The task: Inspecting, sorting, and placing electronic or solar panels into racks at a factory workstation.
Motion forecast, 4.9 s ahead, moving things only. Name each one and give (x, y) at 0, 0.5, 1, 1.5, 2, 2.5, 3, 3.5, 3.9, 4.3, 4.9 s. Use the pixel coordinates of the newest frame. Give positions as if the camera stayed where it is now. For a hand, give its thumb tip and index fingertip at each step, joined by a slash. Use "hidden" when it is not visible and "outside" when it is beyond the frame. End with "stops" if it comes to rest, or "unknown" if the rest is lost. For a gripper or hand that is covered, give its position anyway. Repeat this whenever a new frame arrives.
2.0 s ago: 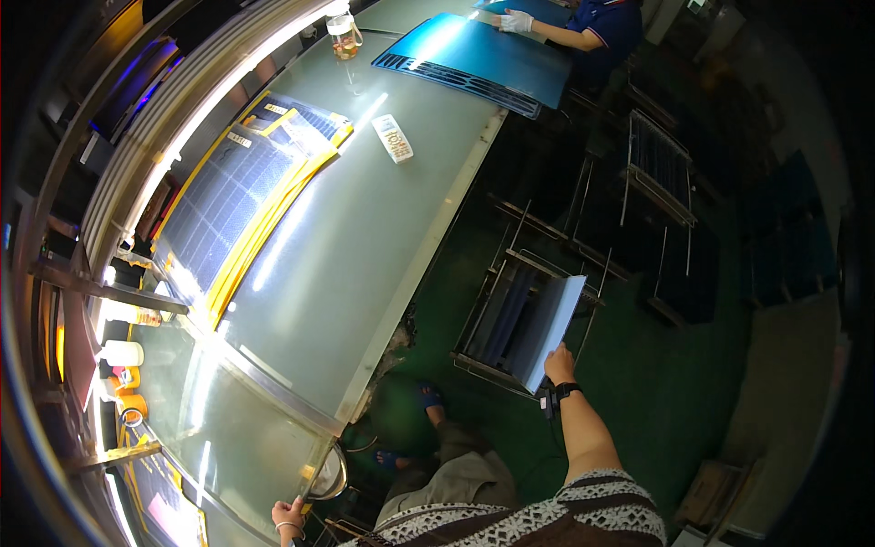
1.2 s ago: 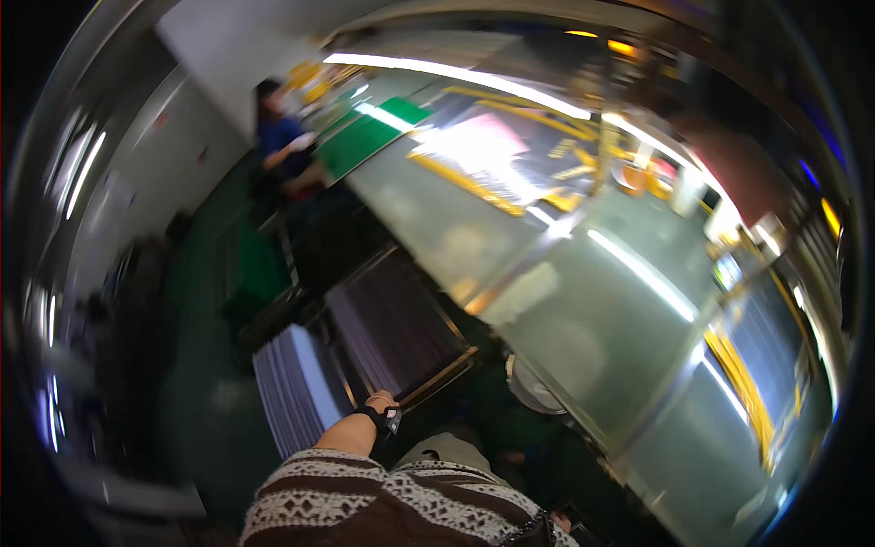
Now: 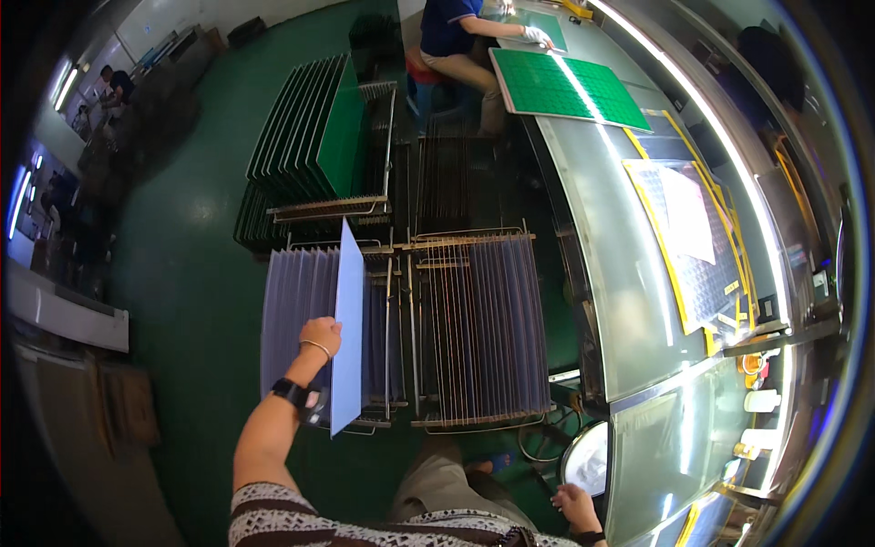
light blue copper-edged panel: (349, 328) (543, 320) (649, 419) (627, 460) (642, 477) stops
pale blue panel with one patterned side: hidden hidden (774, 213) (774, 213) (774, 213) (770, 221) (627, 309) (606, 297) (665, 274) (611, 304) (607, 299)
transparent film with black pattern: hidden hidden hidden hidden hidden hidden hidden hidden (680, 267) (619, 297) (616, 291)
left hand: (338, 324)/(332, 329) (470, 349)/(458, 375) (608, 427)/(600, 436) (593, 436)/(583, 447) (580, 461)/(569, 467) (585, 324)/(590, 340) (595, 325)/(599, 321) (573, 335)/(576, 330) (580, 305)/(566, 308) (571, 337)/(584, 340) (568, 335)/(581, 339)
right hand: (562, 492)/(559, 489) (575, 477)/(558, 461) (644, 516)/(649, 501) (630, 537)/(631, 528) (782, 386)/(789, 374) (771, 297)/(776, 280) (657, 414)/(662, 390) (576, 427)/(593, 396) (720, 363)/(714, 367) (600, 415)/(615, 404) (576, 419)/(585, 409)

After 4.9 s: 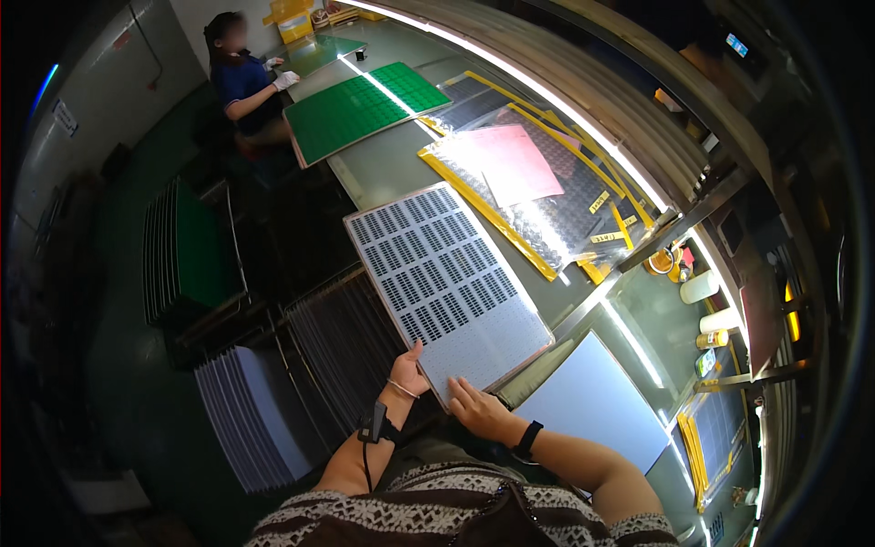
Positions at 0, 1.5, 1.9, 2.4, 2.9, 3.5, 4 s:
transparent film with black pattern: (442, 282) (553, 252) (577, 393) (589, 422) stops
left hand: (418, 340)/(436, 336) (416, 336)/(402, 333) (496, 344)/(495, 348) (550, 339)/(546, 341) (570, 339)/(567, 343) (564, 337)/(569, 320) (564, 340)/(576, 325)
right hand: (457, 411)/(458, 399) (687, 424)/(684, 410) (609, 472)/(607, 471) (591, 515)/(590, 517) (595, 512)/(596, 516) (592, 518)/(594, 521) (598, 516)/(609, 513)

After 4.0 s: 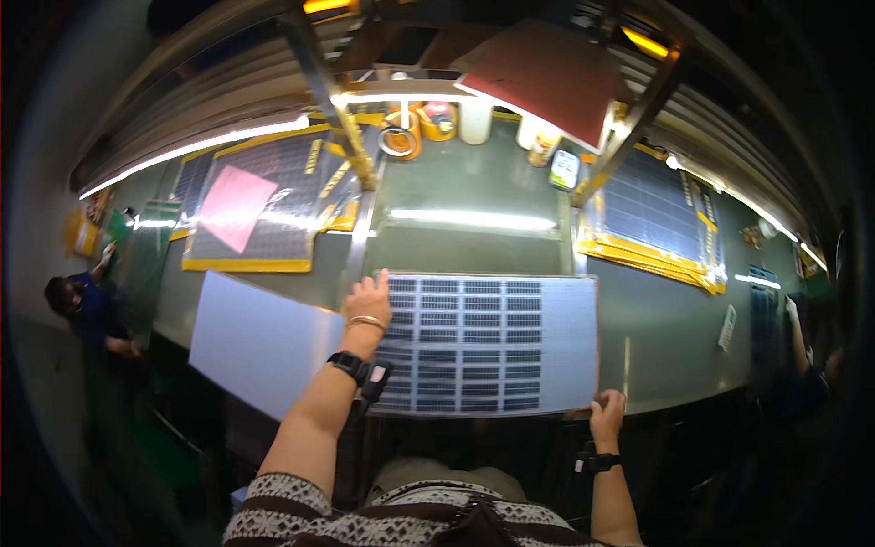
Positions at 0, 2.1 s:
light blue copper-edged panel: (485, 345) (505, 331)
left hand: (381, 297)/(382, 273) (259, 401)/(264, 412)
right hand: (594, 402)/(602, 392) (642, 289)/(631, 291)

